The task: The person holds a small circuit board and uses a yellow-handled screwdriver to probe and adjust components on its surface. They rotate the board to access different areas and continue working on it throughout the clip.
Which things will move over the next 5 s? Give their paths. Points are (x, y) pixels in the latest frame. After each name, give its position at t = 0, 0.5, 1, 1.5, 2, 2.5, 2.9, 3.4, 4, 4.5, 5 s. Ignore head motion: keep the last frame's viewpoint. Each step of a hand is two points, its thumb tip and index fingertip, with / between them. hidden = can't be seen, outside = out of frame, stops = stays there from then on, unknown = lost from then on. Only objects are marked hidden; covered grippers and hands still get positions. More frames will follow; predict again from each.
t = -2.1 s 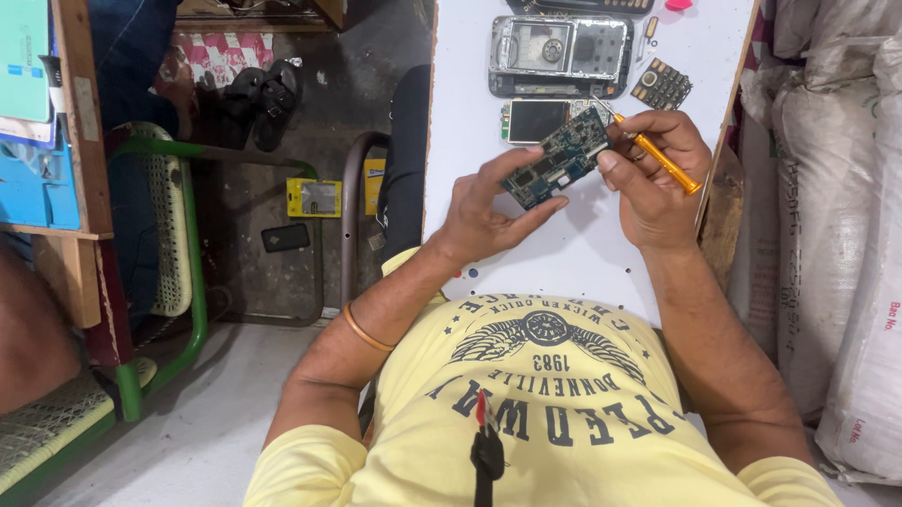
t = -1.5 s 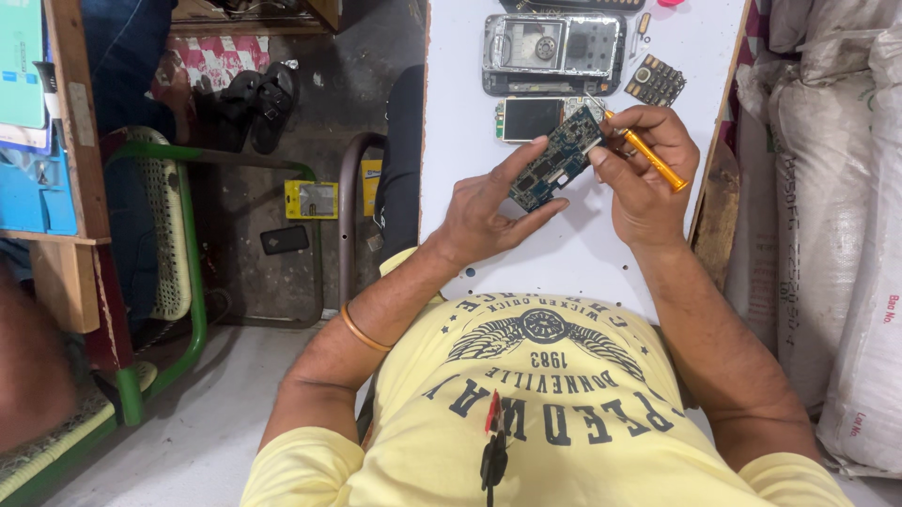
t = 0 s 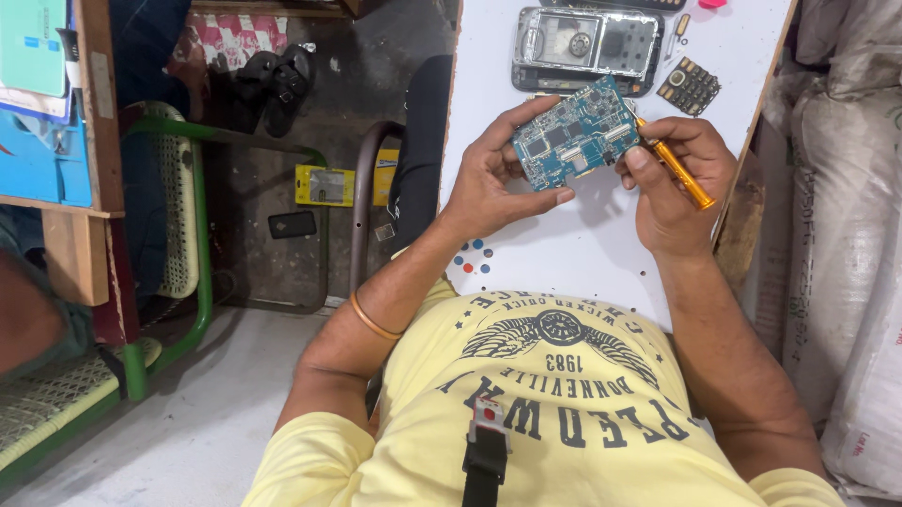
blue circuit board: (576, 135) (574, 137) (580, 145) (582, 164) (579, 160) (580, 158) (579, 158) (572, 157) stops
yellow-handled screwdriver: (672, 163) (671, 164) (673, 169) (685, 142) (679, 153) (680, 154) (679, 156) (674, 160) stops
left hand: (565, 197)/(550, 101) (565, 197)/(553, 105) (563, 203)/(560, 114) (558, 217)/(572, 131) (553, 204)/(560, 116) (554, 200)/(554, 112) (552, 203)/(549, 107) (546, 195)/(544, 106) (545, 192)/(540, 94) (548, 190)/(546, 105) (547, 186)/(535, 87)
right hand: (635, 152)/(650, 132) (635, 154)/(649, 133) (640, 163)/(650, 145) (642, 190)/(668, 110) (633, 196)/(656, 119) (632, 197)/(660, 115) (628, 201)/(658, 121) (615, 206)/(656, 126) (604, 206)/(653, 134) (613, 202)/(652, 129) (605, 201)/(654, 130)

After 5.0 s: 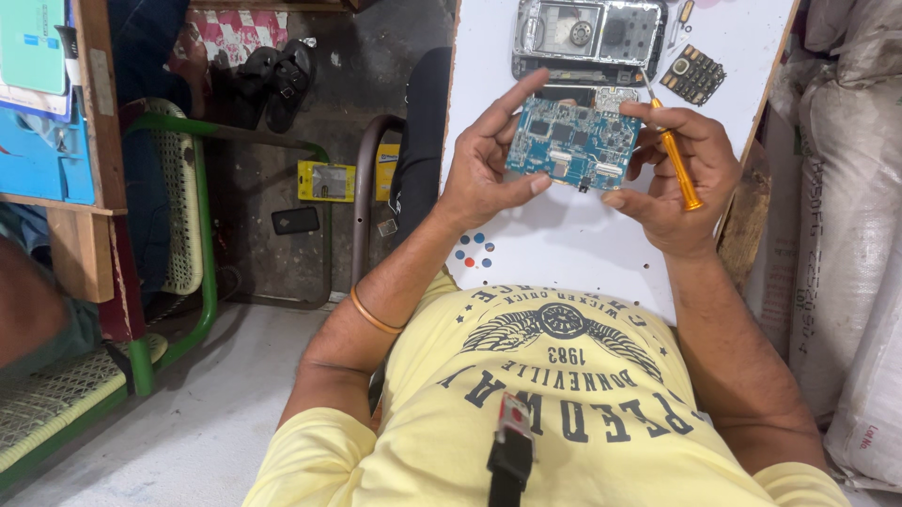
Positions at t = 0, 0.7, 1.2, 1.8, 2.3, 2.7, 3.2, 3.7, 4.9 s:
blue circuit board: (572, 144) (560, 127) (554, 138) (564, 130) (554, 147) (552, 153) (545, 156) (548, 137) (544, 149)
yellow-handled screwdriver: (674, 154) (639, 165) (630, 171) (640, 166) (630, 179) (628, 183) (616, 180) (620, 173) (633, 186)
left hand: (549, 179)/(537, 78) (549, 153)/(522, 65) (548, 155)/(526, 71) (548, 162)/(527, 77) (503, 134)/(518, 103) (505, 160)/(516, 98) (499, 165)/(525, 95) (525, 144)/(527, 89) (524, 139)/(532, 95)
right hand: (608, 194)/(658, 120) (575, 187)/(628, 133) (569, 196)/(618, 137) (574, 190)/(627, 128) (574, 201)/(621, 137) (572, 207)/(617, 143) (564, 209)/(598, 144) (564, 195)/(613, 133) (584, 194)/(617, 151)

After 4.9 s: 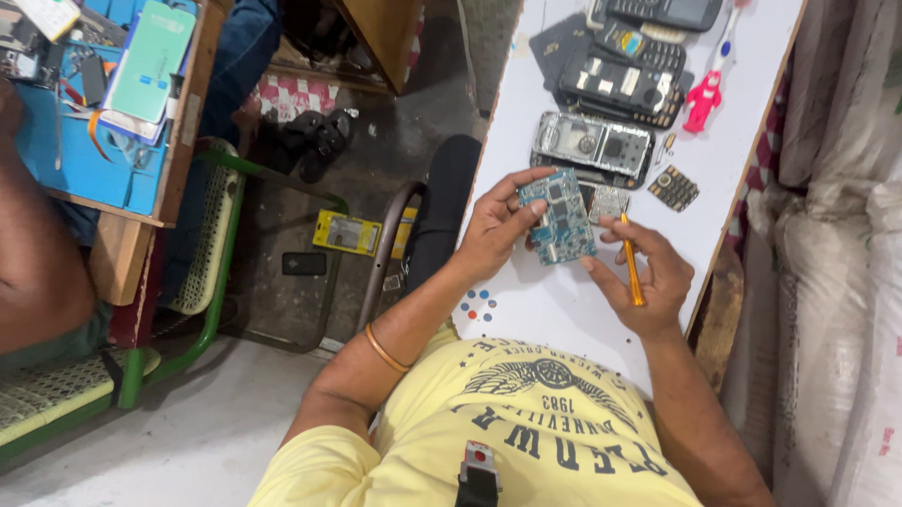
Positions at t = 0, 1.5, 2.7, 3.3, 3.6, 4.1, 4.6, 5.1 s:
blue circuit board: (557, 217) (568, 211) (569, 222) (567, 231) (565, 227) (560, 232) (562, 236) (564, 240)
left hand: (541, 206)/(550, 172) (547, 216)/(538, 174) (557, 234)/(550, 197) (555, 232)/(557, 197) (553, 224)/(553, 179) (550, 218)/(549, 186) (547, 215)/(543, 191) (550, 214)/(551, 201)
right hand: (588, 259)/(618, 225) (610, 236)/(615, 219) (599, 242)/(614, 224) (587, 253)/(608, 221) (567, 273)/(608, 205) (564, 278)/(608, 212) (568, 282)/(607, 215) (565, 285)/(604, 219)

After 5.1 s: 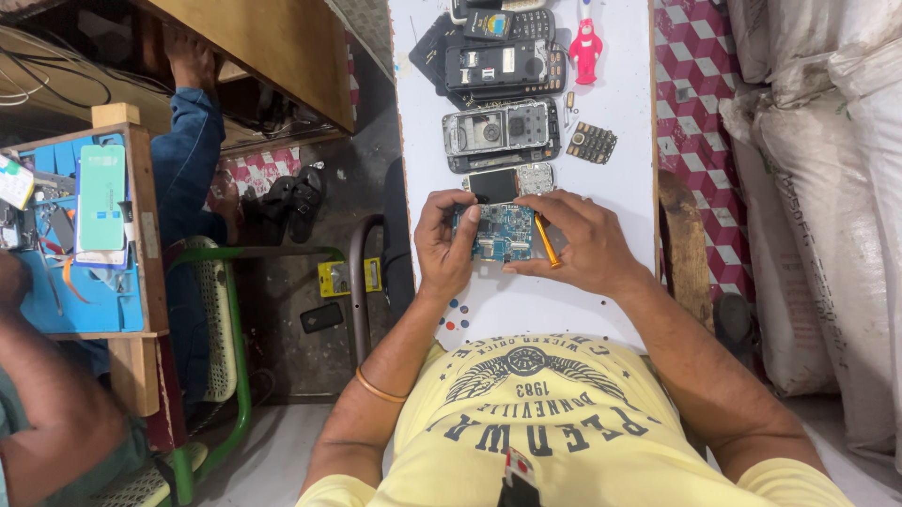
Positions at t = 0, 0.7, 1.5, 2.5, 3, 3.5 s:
blue circuit board: (493, 232) (509, 243) (505, 253) stops
yellow-handled screwdriver: (543, 234) (552, 243) (537, 253) (534, 252) (535, 244) (531, 237)
left hand: (473, 213)/(470, 200) (531, 280)/(508, 222) (536, 296)/(520, 232) (533, 302)/(531, 237) (530, 291)/(525, 236) (530, 284)/(520, 244)
right hand: (508, 274)/(519, 201) (530, 277)/(528, 209) (543, 294)/(524, 219) (549, 286)/(528, 215) (550, 274)/(531, 221) (547, 267)/(539, 237)

